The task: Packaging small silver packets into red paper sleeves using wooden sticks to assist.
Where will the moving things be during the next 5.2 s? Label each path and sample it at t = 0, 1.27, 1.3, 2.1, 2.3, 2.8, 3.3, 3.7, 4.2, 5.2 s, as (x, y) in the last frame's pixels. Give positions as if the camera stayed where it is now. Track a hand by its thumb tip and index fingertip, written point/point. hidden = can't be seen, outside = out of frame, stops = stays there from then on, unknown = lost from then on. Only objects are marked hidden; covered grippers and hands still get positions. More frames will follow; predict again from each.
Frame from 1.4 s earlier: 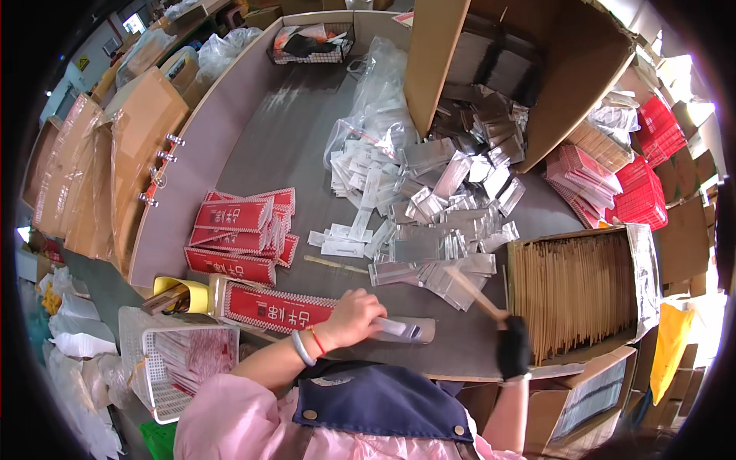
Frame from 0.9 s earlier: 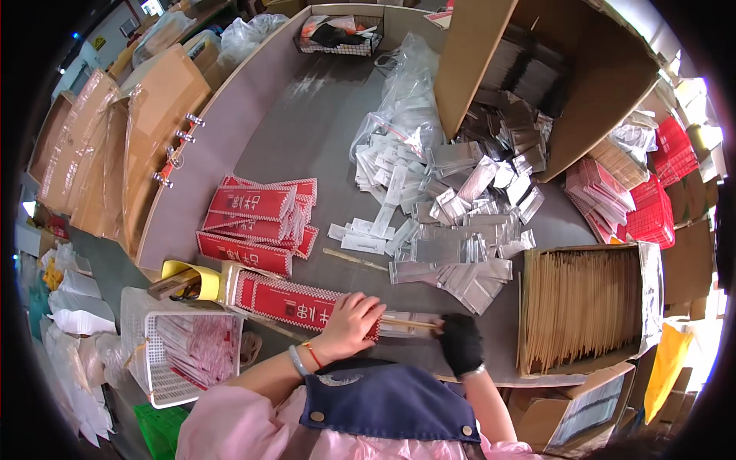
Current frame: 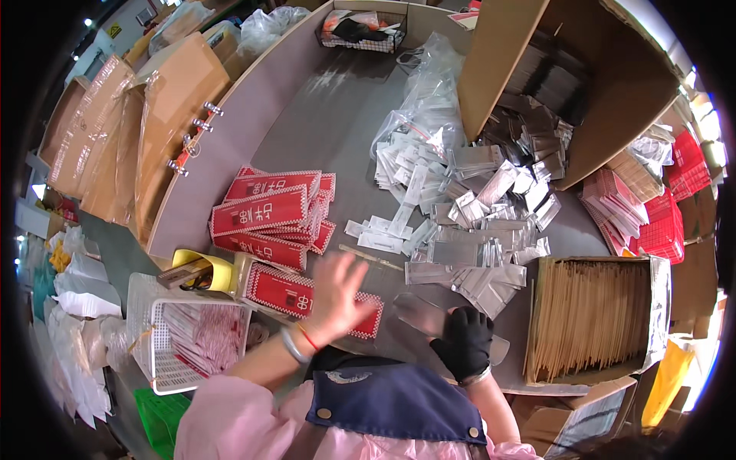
flat metal guide plate: (443, 325) (420, 332) (420, 332) (420, 332) (420, 332) (420, 332) (423, 327) (440, 322) (417, 332) (455, 330)
red paper sleeve: (306, 299) (306, 299) (306, 299) (306, 299) (306, 299) (320, 301) (321, 301) (268, 190) stops
silver packet with white sachet: hidden (403, 222) (404, 224) (458, 276) (415, 332) (406, 330) hidden hidden hidden hidden
left hand: (363, 296)/(355, 262) (398, 240)/(393, 232) (396, 241)/(392, 235) (439, 286)/(434, 276) (398, 332)/(403, 317) (388, 343)/(400, 311) (392, 331)/(400, 326) (356, 284)/(347, 254) (379, 319)/(361, 276) (426, 256)/(420, 249)
right hand: (433, 341)/(450, 314) (503, 322)/(519, 307) (516, 326)/(532, 312) (565, 341)/(572, 338) (575, 342)/(582, 335) (432, 336)/(433, 331) (412, 344)/(425, 312) (435, 341)/(455, 314) (411, 350)/(426, 322) (567, 338)/(576, 332)

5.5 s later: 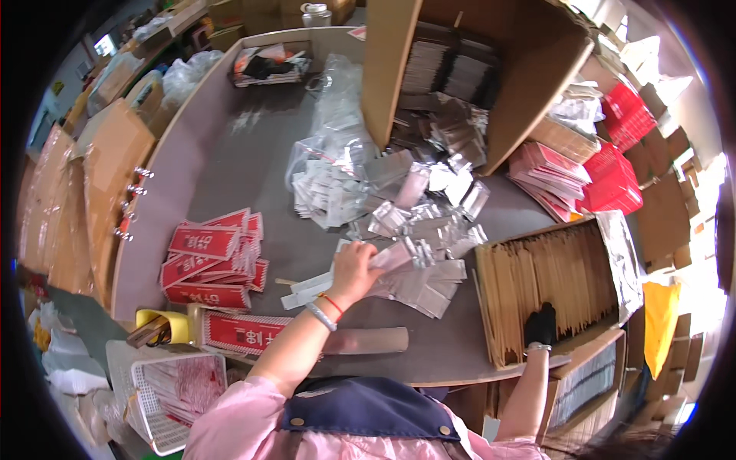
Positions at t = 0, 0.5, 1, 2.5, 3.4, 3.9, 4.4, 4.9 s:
red paper sleeve: (253, 333) (262, 331) (275, 334) (219, 206) stops
red paper sleeve: hidden hidden hidden (254, 334) (254, 334) (254, 334) (263, 335) (274, 337)
wooden sticks: hidden (381, 341) (355, 332) hidden hidden hidden hidden hidden
wooden sticks: hidden hidden hidden hidden hidden (487, 297) (379, 338) (360, 339)
silver packet with white sachet: (392, 255) (366, 340) hidden hidden hidden hidden hidden hidden
silver packet with white sachet: hidden (322, 291) (322, 291) (325, 288) (368, 284) (397, 265) (366, 343) (358, 346)
left hand: (379, 272)/(373, 258) (339, 356)/(339, 328) (349, 346)/(352, 323) (318, 304)/(311, 289) (363, 280)/(362, 270) (374, 287)/(369, 276) (328, 359)/(328, 324) (348, 354)/(351, 326)
right hand: (536, 314)/(543, 306) (408, 346)/(405, 335) (370, 344)/(369, 326) (425, 321)/(438, 296) (534, 319)/(538, 312) (489, 327)/(484, 329) (418, 351)/(410, 337) (377, 346)/(379, 338)

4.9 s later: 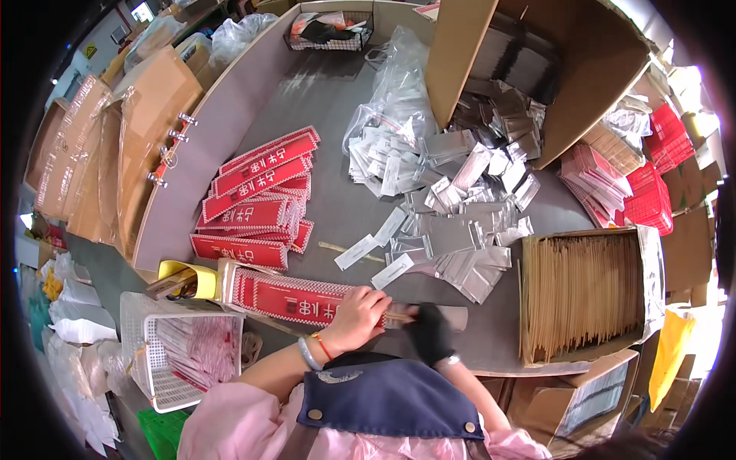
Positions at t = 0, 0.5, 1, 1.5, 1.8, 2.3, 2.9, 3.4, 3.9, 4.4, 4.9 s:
flat metal guide plate: (449, 317) (426, 305) (420, 318) (386, 318) (420, 319) (420, 319) (420, 319) (420, 319) (410, 305) (419, 311) (412, 324)
red paper sleeve: (308, 302) (267, 238) (241, 215) stops
red paper sleeve: hidden (306, 303) (295, 298) (297, 297) (293, 301) (293, 301) (293, 301) (310, 305) (275, 259) (267, 172) (267, 172)
red paper sleeve: hidden hidden hidden hidden hidden hidden hidden hidden (273, 299) (295, 301) (294, 301)
wooden sticks: hidden hidden hidden hidden hidden hidden (496, 289) (413, 317) hidden hidden hidden
silver packet with white sachet: (392, 271) (392, 271) (392, 271) (392, 271) (396, 268) (443, 233) (404, 323) (405, 324) hidden hidden hidden
left hand: (381, 330)/(390, 300) (331, 273)/(334, 269) (366, 316)/(346, 271) (367, 317)/(345, 268) (388, 286)/(383, 267) (434, 252)/(430, 236) (386, 332)/(390, 307) (384, 337)/(392, 303) (350, 299)/(354, 295) (365, 314)/(343, 274) (365, 316)/(342, 273)
right hand: (411, 325)/(414, 317) (424, 329)/(440, 298) (425, 340)/(435, 309) (384, 340)/(391, 309) (464, 312)/(480, 289) (562, 321)/(568, 320) (525, 321)/(523, 316) (438, 325)/(439, 317) (417, 332)/(432, 300) (423, 334)/(438, 304) (413, 347)/(425, 318)

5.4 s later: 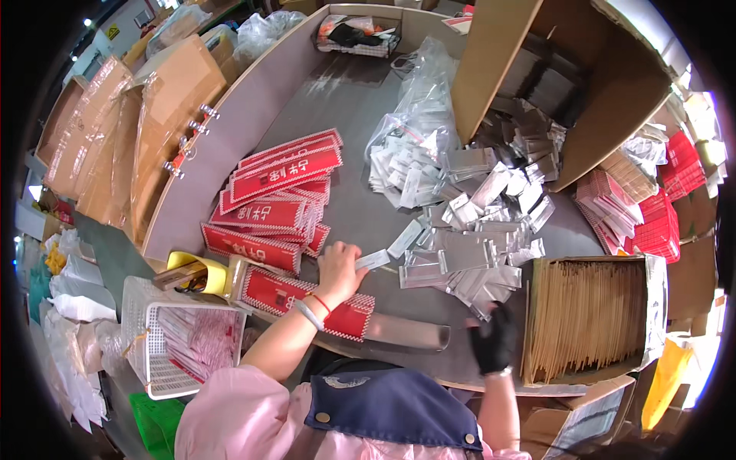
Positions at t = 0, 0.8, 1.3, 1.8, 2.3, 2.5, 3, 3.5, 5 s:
flat metal guide plate: (408, 332) (408, 332) (408, 332) (408, 332) (421, 321) (440, 323) (403, 334) (422, 329) (422, 329)
red paper sleeve: (299, 302) (299, 302) (304, 302) (312, 305) (297, 265) (259, 207) stops
red paper sleeve: hidden hidden hidden hidden (281, 300) (281, 300) (306, 300) (299, 301) (320, 306)
wooden sticks: hidden hidden (436, 324) (409, 328) hidden hidden hidden hidden hidden
silver packet with white sachet: (371, 261) (475, 257) (412, 335) (402, 337) hidden hidden hidden hidden hidden
silver packet with white sachet: (405, 238) (405, 238) (405, 238) (405, 238) (405, 238) (405, 238) (405, 238) (409, 235) (414, 330)
left hand: (362, 272)/(356, 257) (450, 268)/(452, 252) (388, 343)/(397, 318) (381, 345)/(392, 315) (369, 310)/(370, 309) (348, 277)/(346, 249) (373, 323)/(356, 278) (399, 244)/(391, 238) (390, 341)/(402, 310)
right hand: (471, 326)/(487, 307) (566, 344)/(571, 344) (468, 345)/(468, 331) (428, 337)/(433, 332) (424, 346)/(440, 317) (439, 344)/(458, 316) (401, 356)/(413, 325) (545, 335)/(558, 330) (443, 337)/(445, 327)

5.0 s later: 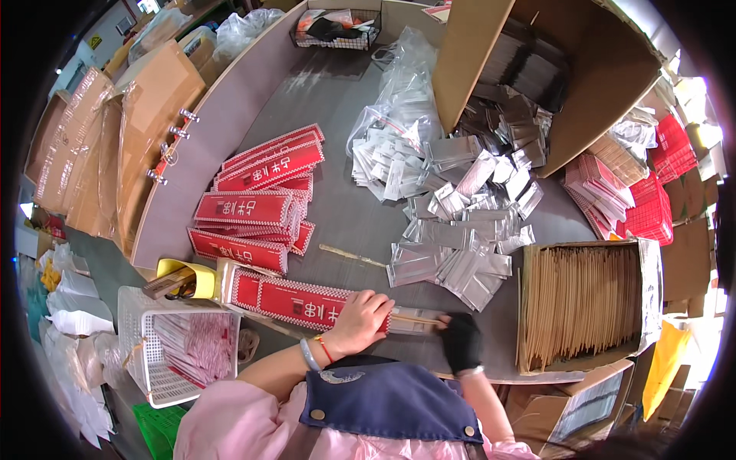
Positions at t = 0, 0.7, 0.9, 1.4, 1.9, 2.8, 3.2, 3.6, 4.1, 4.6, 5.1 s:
flat metal guide plate: (421, 323) (428, 316) (418, 320) (414, 322) (381, 313) (430, 323) stops
red paper sleeve: (311, 305) (251, 192) stops
wooden sticks: hidden hidden hidden hidden hidden hidden hidden hidden hidden (411, 328) (388, 319)
silver packet with white sachet: hidden hidden hidden hidden hidden hidden (391, 216) (410, 227) (431, 265) (395, 321) hidden
bunch of white sachets: (385, 164) (385, 164) (385, 164) (385, 164) (385, 164) (377, 218) (364, 233) stops
left hand: (383, 336)/(392, 304) (335, 276)/(329, 246) (363, 314)/(337, 273) (369, 317)/(343, 274) (366, 320)/(344, 270) (379, 242)/(382, 216) (386, 227)/(382, 215) (401, 234)/(396, 232) (427, 272)/(425, 260) (361, 335)/(367, 302) (384, 331)/(396, 304)
right hand: (436, 329)/(437, 319) (427, 337)/(445, 311) (420, 340)/(435, 314) (417, 345)/(431, 317) (375, 338)/(385, 307) (441, 322)/(454, 306) (472, 324)/(484, 310) (543, 326)/(556, 320) (559, 330)/(565, 325) (450, 342)/(447, 328) (390, 332)/(398, 310)

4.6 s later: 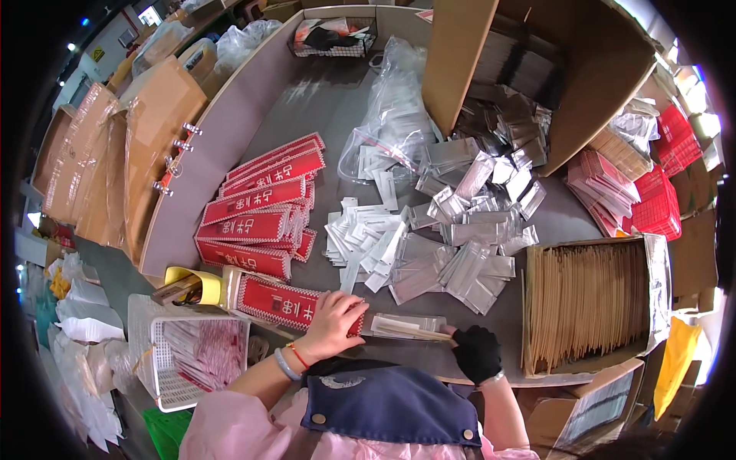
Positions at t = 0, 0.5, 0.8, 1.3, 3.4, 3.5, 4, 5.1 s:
flat metal guide plate: (421, 329) (421, 329) (384, 329) (429, 315) (400, 332) stops
red paper sleeve: (296, 305) (291, 308) (247, 304) (231, 240) hidden hidden hidden hidden
pile of red paper sleeves: (259, 213) (259, 213) (259, 213) (265, 209) (318, 86) stops
wooden sticks: (414, 332) (390, 323) hidden hidden hidden hidden hidden hidden
silver packet with white sachet: hidden hidden hidden hidden hidden (372, 256) (418, 276) (398, 332)
left hand: (363, 340)/(369, 307) (386, 335)/(397, 308) (373, 324)/(372, 325) (286, 264)/(254, 207) (358, 280)/(356, 260) (362, 264)/(365, 252) (411, 293)/(411, 275) (380, 340)/(391, 312)
right hand: (453, 345)/(451, 331) (392, 336)/(400, 314) (411, 347)/(419, 318) (435, 338)/(456, 318) (437, 321)/(451, 298) (488, 320)/(503, 304) (563, 328)/(573, 322) (419, 335)/(421, 328)

